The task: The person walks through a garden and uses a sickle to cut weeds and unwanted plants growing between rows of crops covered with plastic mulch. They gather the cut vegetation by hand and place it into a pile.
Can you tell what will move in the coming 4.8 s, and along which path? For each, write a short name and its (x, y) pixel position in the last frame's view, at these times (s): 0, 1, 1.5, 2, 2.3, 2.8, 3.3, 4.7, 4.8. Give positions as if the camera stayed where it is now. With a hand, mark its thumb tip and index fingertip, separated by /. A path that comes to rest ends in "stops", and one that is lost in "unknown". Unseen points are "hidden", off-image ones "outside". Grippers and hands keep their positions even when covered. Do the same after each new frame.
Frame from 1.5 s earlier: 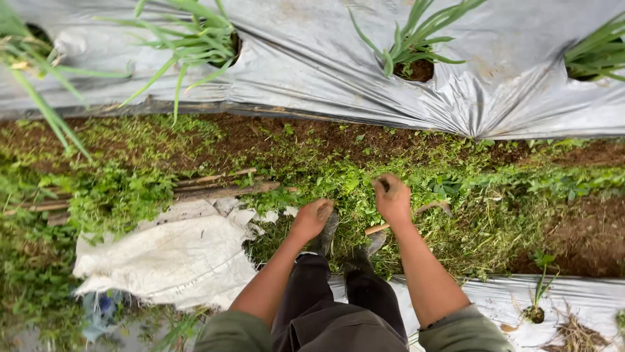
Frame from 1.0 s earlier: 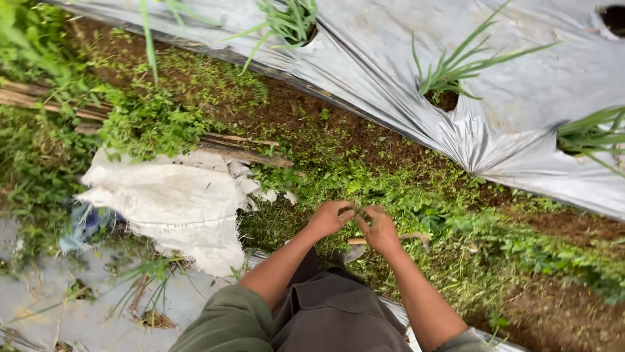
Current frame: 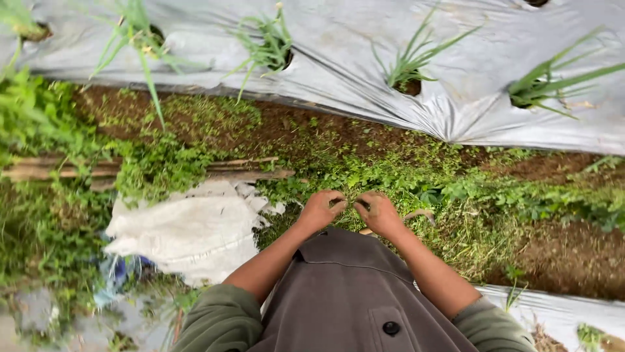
curved sickle with wooden handle: (408, 217) (408, 217) (400, 225) (407, 227) (427, 228) (441, 237) (401, 208) (254, 243) (266, 229)
left hand: (346, 200)/(346, 199) (363, 194)/(363, 190) (358, 208)/(362, 204) (364, 211)/(366, 209) (386, 214)/(387, 210) (384, 225)/(385, 217) (391, 219)/(396, 220) (389, 195)/(400, 214) (379, 181)/(396, 190)
right hand: (355, 203)/(355, 202) (384, 243)/(384, 244) (375, 240)/(378, 239) (391, 234)/(392, 238) (394, 235)/(395, 236) (409, 245)/(410, 252) (378, 240)/(383, 250) (275, 293)/(269, 280) (289, 298)/(290, 292)

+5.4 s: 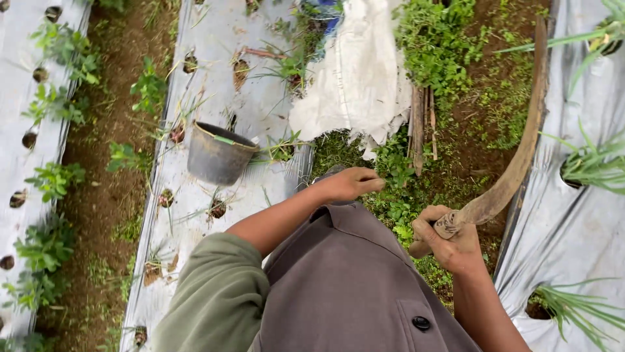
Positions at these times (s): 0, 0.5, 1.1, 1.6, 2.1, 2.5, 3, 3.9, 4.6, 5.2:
curved sickle with wooden handle: (483, 207) (430, 165) (398, 117) (381, 103) (364, 109) (385, 92) (388, 82) (331, 29) outside outside
left hand: (383, 179)/(385, 188) (381, 185)/(382, 183) (349, 138)/(355, 131) (332, 112)/(334, 110) (373, 99)/(366, 93) (385, 111)/(379, 94) (377, 116)/(372, 107) (289, 46)/(291, 46) outside outside
right hand: (413, 223)/(416, 229) (398, 205)/(403, 212) (375, 153)/(383, 157) (380, 131)/(391, 135) (381, 127)/(392, 124) (385, 119)/(399, 119) (390, 107)/(403, 109) (331, 53)/(345, 56) outside outside

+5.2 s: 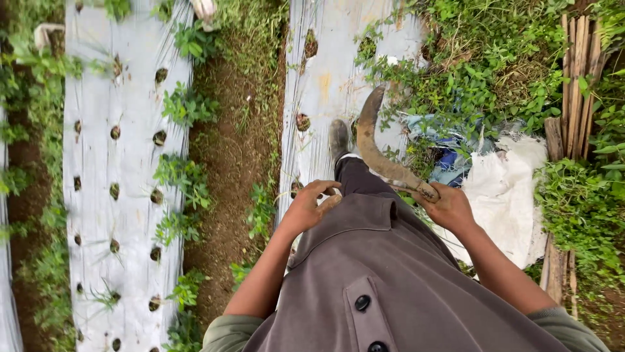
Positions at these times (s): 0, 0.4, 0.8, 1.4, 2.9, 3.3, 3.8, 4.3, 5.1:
curved sickle with wooden handle: (393, 172) (367, 86) (407, 90) (391, 71) (219, 45) (231, 88) (256, 138) (251, 153) (296, 135)
left hand: (339, 198)/(340, 185) (303, 72)/(305, 64) (346, 33)/(350, 30) (313, 30)/(318, 29) (208, 64)/(222, 63) (214, 109)/(232, 106) (236, 94)/(245, 95) (243, 76)/(248, 76) (285, 115)/(290, 118)
right hand: (414, 199)/(425, 194) (384, 117)/(394, 119) (403, 125)/(412, 135) (381, 98)/(390, 110) (218, 80)/(230, 79) (218, 119)/(227, 122) (230, 137)/(237, 146) (230, 139)/(229, 147) (275, 130)/(274, 141)

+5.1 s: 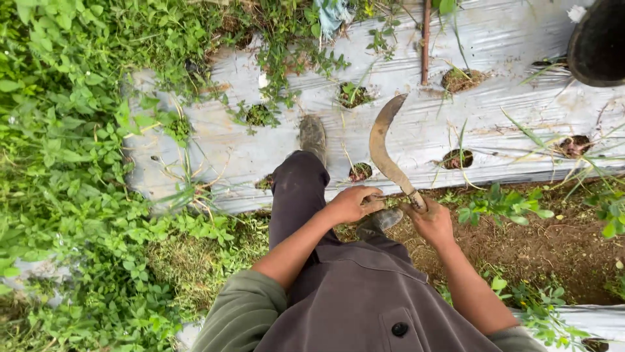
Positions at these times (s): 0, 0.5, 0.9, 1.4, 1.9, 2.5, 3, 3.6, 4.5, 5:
curved sickle with wooden handle: (398, 178) (381, 120) (384, 23) outside outside outside outside (403, 2) outside (402, 2)
handful of uprooted weeds: hidden hidden hidden hidden hidden hidden outside outside (375, 9) (364, 20)
left hand: (384, 202)/(382, 191) (350, 118)/(351, 115) (301, 67)/(302, 67) (347, 45)/(349, 33) (381, 42)/(390, 27) (372, 34)/(384, 26) outside outside (384, 8)/outside (365, 3)/(363, 14)
right hand: (401, 210)/(414, 208) (375, 146)/(388, 151) (361, 49)/(375, 56) outside (418, 2)/(425, 6) outside/(433, 2) outside (392, 13)/(396, 22) (402, 10)/(403, 19) (393, 14)/(398, 23)

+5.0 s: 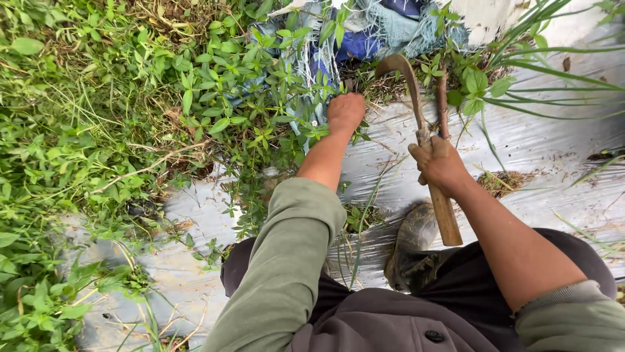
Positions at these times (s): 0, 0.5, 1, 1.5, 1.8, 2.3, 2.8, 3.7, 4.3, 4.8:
curved sickle with wooden handle: (422, 129) (414, 140) (419, 146) (410, 139) (403, 149) (398, 149) (410, 130) (400, 123) (392, 124) (399, 122)
handful of uprooted weeds: (357, 119) (352, 124) (352, 119) (345, 114) (342, 111) (321, 99) (303, 93) (293, 56) (275, 60) (246, 47)
left hand: (356, 101)/(355, 111) (356, 106)/(352, 109) (348, 107)/(344, 105) (340, 112)/(338, 114) (337, 112)/(333, 114) (319, 86)/(312, 94) (292, 82)/(288, 86) (268, 41)/(268, 49) (253, 37)/(255, 49) (215, 33)/(220, 44)
right hand: (412, 147)/(419, 155) (405, 156)/(413, 165) (410, 163)/(417, 171) (403, 160)/(412, 167) (400, 168)/(407, 172) (392, 174)/(403, 173) (396, 152)/(407, 155) (391, 146)/(401, 150) (382, 147)/(399, 153) (386, 140)/(402, 151)

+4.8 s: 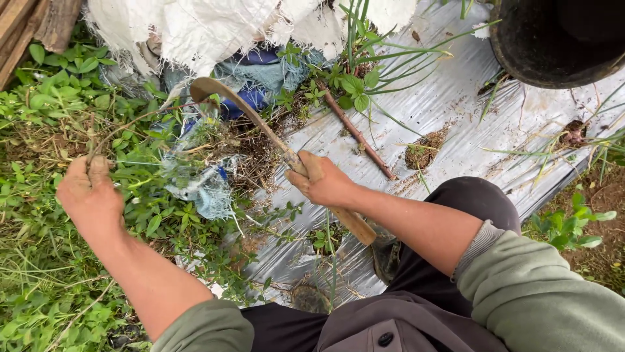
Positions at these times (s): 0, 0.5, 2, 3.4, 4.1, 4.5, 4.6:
curved sickle with wooden handle: (288, 154) (293, 148) (294, 137) (300, 145) (298, 150) (289, 151) (290, 151)
handful of uprooted weeds: (132, 156) (138, 157) (140, 204) hidden hidden hidden hidden
left hand: (98, 159)/(108, 165) (104, 149)/(120, 161) (110, 196)/(131, 195) (184, 214)/(192, 215) (158, 233)/(160, 230) (180, 220)/(159, 217) (178, 216)/(161, 214)
right hand: (287, 172)/(304, 174) (288, 166)/(305, 170) (290, 160)/(299, 161) (291, 158)/(301, 159) (294, 166)/(302, 169) (288, 172)/(302, 179) (289, 172)/(302, 178)

